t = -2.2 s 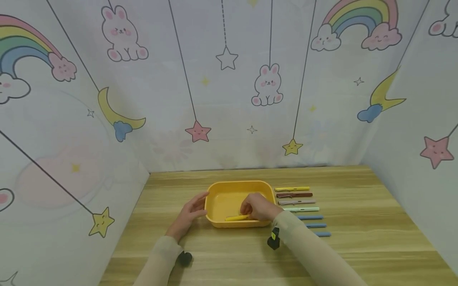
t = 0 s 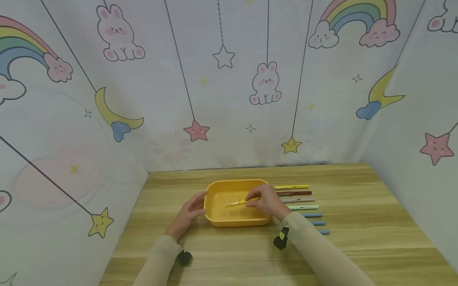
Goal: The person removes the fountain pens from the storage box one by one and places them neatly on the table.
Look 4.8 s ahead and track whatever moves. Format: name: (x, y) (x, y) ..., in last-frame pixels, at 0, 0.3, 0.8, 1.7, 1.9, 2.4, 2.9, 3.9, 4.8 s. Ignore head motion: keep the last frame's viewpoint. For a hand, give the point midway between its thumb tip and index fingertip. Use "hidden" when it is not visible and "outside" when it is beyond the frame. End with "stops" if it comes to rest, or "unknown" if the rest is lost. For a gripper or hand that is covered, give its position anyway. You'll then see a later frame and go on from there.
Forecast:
yellow fountain pen: (243, 202) (242, 198) (244, 198) (257, 200) (265, 201) (285, 209) (302, 226) (313, 245) (311, 243)
right hand: (241, 201) (242, 198) (245, 196) (260, 198) (267, 199) (288, 208) (304, 224) (315, 244) (311, 243)

